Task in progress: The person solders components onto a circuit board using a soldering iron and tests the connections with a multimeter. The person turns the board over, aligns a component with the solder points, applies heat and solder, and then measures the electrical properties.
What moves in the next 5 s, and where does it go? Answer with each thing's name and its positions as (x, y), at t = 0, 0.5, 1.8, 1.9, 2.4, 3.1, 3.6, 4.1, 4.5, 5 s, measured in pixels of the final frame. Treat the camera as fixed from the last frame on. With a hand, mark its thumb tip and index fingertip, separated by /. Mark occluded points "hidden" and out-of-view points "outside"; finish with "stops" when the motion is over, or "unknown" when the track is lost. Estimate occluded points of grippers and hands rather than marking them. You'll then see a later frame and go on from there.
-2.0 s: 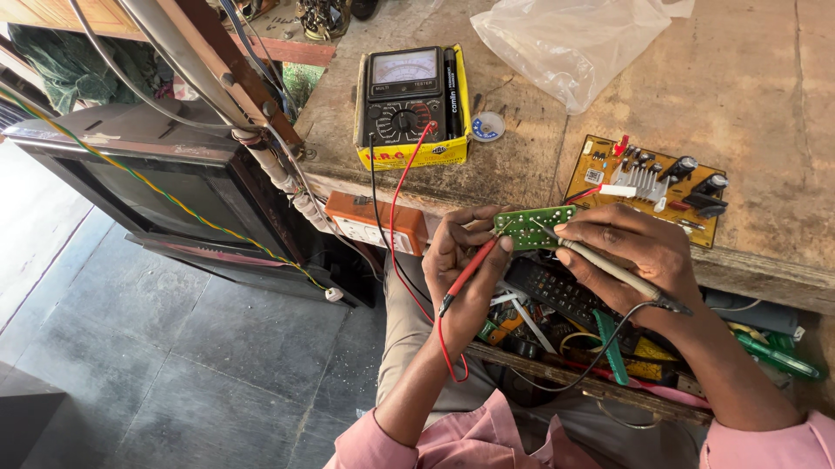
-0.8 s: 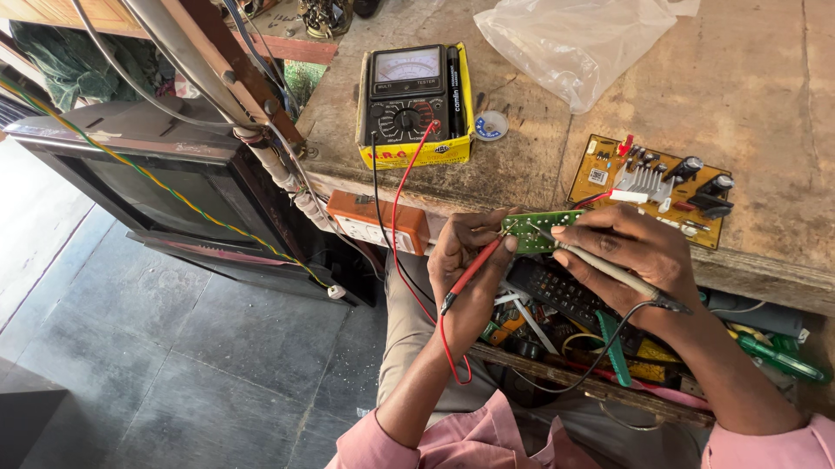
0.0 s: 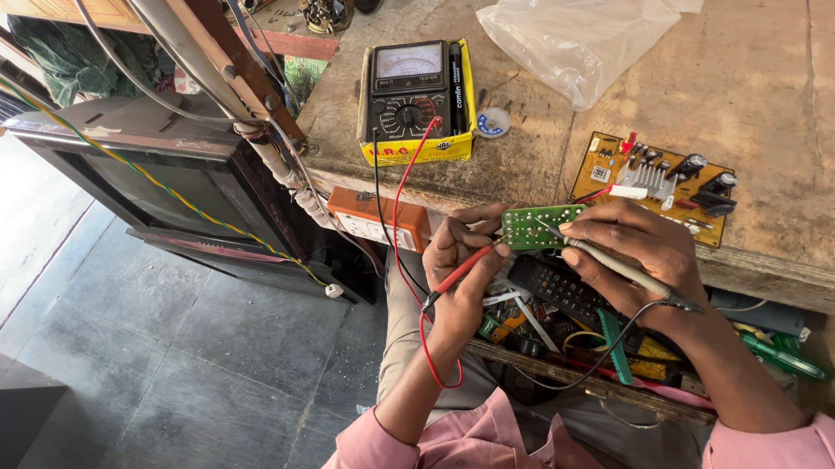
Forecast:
small green circuit board: (541, 227) (540, 226) (538, 220) (539, 221) (536, 221) (524, 226) (549, 242) (547, 240) (528, 228) (526, 225)
red multimeter probe: (463, 270) (465, 271) (472, 268) (472, 269) (475, 269) (476, 273) (517, 326) (500, 313) (480, 270) (483, 269)
grey multimeter probe with black lead: (618, 267) (625, 269) (639, 262) (639, 262) (636, 263) (626, 275) (641, 288) (650, 291) (635, 269) (626, 269)
left hand: (503, 246)/(484, 243) (505, 248)/(494, 237) (513, 247)/(501, 231) (515, 247)/(501, 230) (515, 247)/(503, 239) (517, 247)/(502, 239) (541, 279)/(534, 289) (532, 268)/(521, 275) (518, 244)/(501, 245) (520, 245)/(504, 244)
right hand: (567, 257)/(569, 229) (573, 258)/(572, 237) (585, 243)/(591, 219) (585, 243)/(591, 219) (582, 245)/(585, 223) (572, 256)/(573, 239) (580, 267)/(580, 250) (591, 265)/(590, 247) (578, 252)/(579, 231) (571, 255)/(575, 234)

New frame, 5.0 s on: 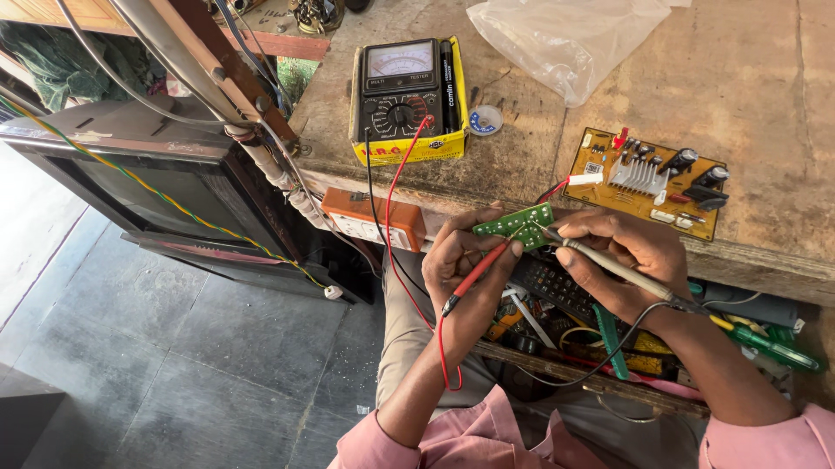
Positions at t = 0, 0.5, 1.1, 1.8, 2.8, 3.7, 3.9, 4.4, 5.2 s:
grey multimeter probe with black lead: (618, 270) (612, 272) (622, 273) (624, 277) (635, 269) (638, 269) (638, 270) stops
right hand: (565, 256)/(567, 235) (558, 258)/(559, 237) (566, 255)/(569, 239) (567, 261)/(566, 243) (582, 253)/(586, 235) (584, 249)/(587, 232) (582, 250)/(587, 234) (579, 254)/(582, 241) (576, 257)/(578, 245)

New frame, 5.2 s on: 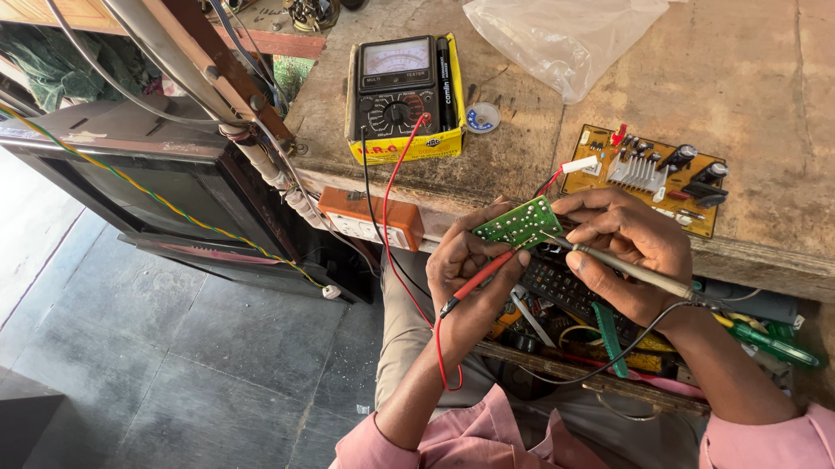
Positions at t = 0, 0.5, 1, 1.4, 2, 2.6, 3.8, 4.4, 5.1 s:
small green circuit board: (521, 224) (527, 223) (538, 227) (559, 238) (707, 343) (701, 363) (683, 352) (578, 312) (578, 304)
red multimeter probe: (480, 276) (478, 274) (483, 275) (493, 302) (589, 439) (573, 384) (496, 416) stops
grey multimeter probe with black lead: (633, 271) (638, 266) (646, 291) (666, 312) hidden hidden hidden hidden (659, 326)
small blue electronic component: hidden hidden hidden hidden (716, 352) (691, 369) (672, 347) hidden hidden
left hand: (524, 254)/(508, 251) (521, 253)/(499, 246) (526, 254)/(510, 238) (552, 273)/(532, 268) (672, 413)/(658, 407) (684, 368)/(681, 350) (659, 341)/(654, 348) (553, 281)/(561, 290) (557, 276)/(570, 283)
right hand: (574, 253)/(576, 241) (577, 246)/(573, 215) (593, 245)/(593, 228) (709, 342)/(721, 303) (744, 372)/(735, 304) (718, 393)/(707, 318) (669, 371)/(687, 352) outside outside

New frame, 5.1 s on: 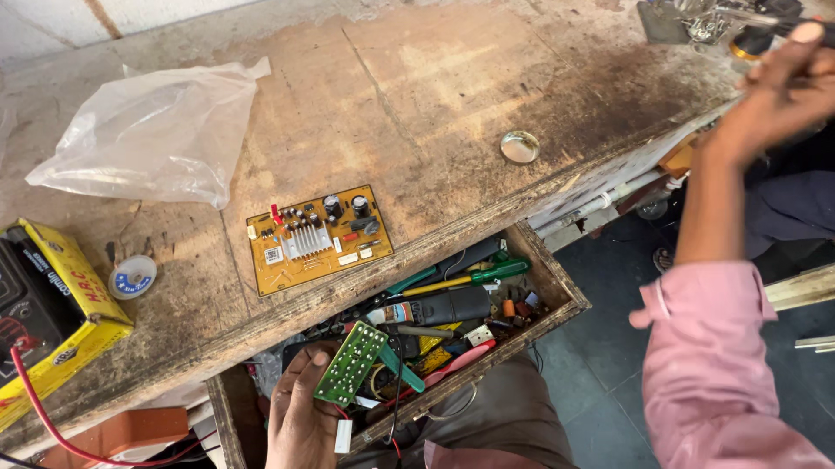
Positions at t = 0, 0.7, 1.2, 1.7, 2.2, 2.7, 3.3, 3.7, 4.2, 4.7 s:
black-handled soldering iron: (783, 25) (604, 159) (524, 256) (440, 358) (437, 363) (426, 383) (426, 389) (424, 392) (429, 391) (438, 400)
left hand: (318, 357)/(335, 350) (311, 365)/(324, 357) (306, 347)/(321, 349) (308, 350)/(322, 344) (310, 351)/(329, 345) (306, 349)/(325, 348) (308, 348)/(324, 350) (311, 347)/(322, 351) (308, 350)/(322, 351) (307, 352)/(314, 359)
right hand: (799, 37)/(789, 44) (635, 171)/(641, 166) unknown

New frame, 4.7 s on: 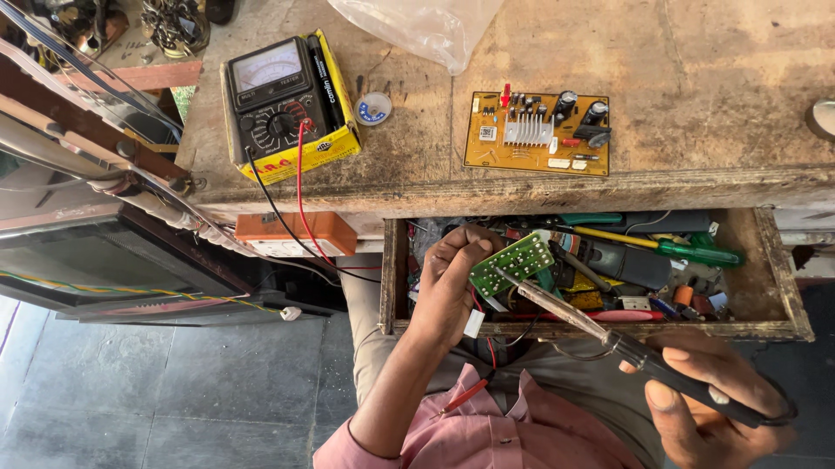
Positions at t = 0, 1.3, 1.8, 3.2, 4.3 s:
right hand: (656, 382)/(681, 343) (653, 390)/(674, 353) (655, 389)/(676, 347) (645, 386)/(666, 350) (669, 373)/(680, 334)

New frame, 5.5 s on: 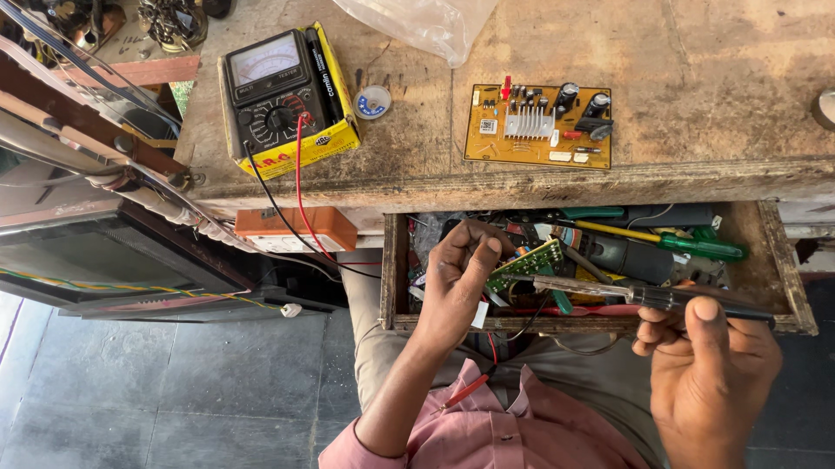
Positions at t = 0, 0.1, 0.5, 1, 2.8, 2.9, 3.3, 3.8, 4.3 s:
small green circuit board: (524, 266) (526, 267) (520, 260) (522, 255) (529, 254) (532, 231) (567, 143) (522, 97) (563, 70)
black-handled soldering iron: (647, 297) (645, 298) (647, 296) outside hidden hidden hidden hidden hidden
left hand: (495, 241)/(503, 250) (496, 242)/(503, 251) (485, 236)/(496, 245) (486, 226)/(497, 237) (491, 222)/(496, 227) (493, 198)/(502, 207) (528, 86)/(537, 109) (463, 63)/(477, 72) (460, 70)/(478, 72)
right hand: (705, 303)/(681, 308) (704, 303)/(676, 311) (710, 305)/(683, 317) outside unknown

